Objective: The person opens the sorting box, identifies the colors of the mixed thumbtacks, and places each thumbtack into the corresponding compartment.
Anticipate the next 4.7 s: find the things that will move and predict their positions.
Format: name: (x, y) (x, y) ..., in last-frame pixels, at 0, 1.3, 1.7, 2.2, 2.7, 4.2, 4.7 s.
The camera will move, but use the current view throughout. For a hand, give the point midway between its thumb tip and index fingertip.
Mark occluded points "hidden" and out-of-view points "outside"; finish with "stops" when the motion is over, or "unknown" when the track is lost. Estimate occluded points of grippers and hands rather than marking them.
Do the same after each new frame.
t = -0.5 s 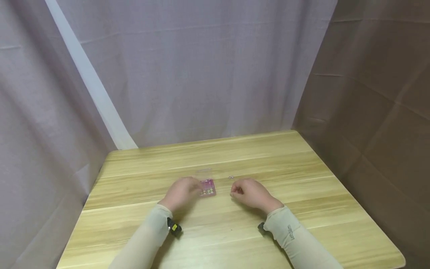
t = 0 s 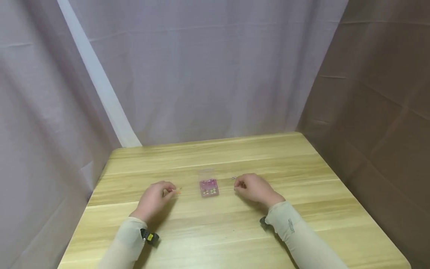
pale purple thumbtack: (234, 178) (234, 178) (233, 178) (218, 181) (212, 182) hidden hidden
left hand: (185, 191) (183, 199) stops
right hand: (242, 189) (242, 177) (242, 178) (228, 181) (220, 183) (241, 176) (240, 178)

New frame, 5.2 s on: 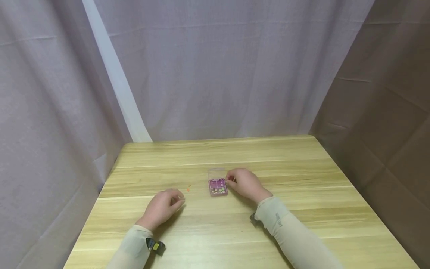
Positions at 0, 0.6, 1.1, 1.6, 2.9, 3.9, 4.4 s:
orange thumbtack: (188, 190) (188, 190) (188, 190) (188, 190) (196, 187) (213, 184) hidden
left hand: (192, 200) (191, 200) (191, 197) (194, 191) (203, 186) (221, 184) (210, 181)
right hand: (234, 182) (228, 183) (234, 180) (240, 180) (242, 181) stops

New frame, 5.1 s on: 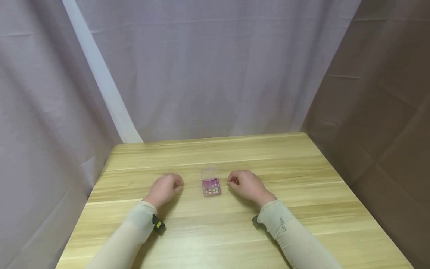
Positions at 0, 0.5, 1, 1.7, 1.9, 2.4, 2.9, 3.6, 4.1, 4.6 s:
orange thumbtack: hidden (183, 186) (199, 185) (208, 183) hidden hidden hidden hidden hidden hidden
left hand: (190, 187) (190, 187) (205, 185) (216, 185) (216, 185) (210, 176) (213, 167) (214, 170) (215, 176) (215, 183)
right hand: (235, 183) (236, 184) (236, 185) (240, 185) (240, 186) (237, 189) (230, 192) stops

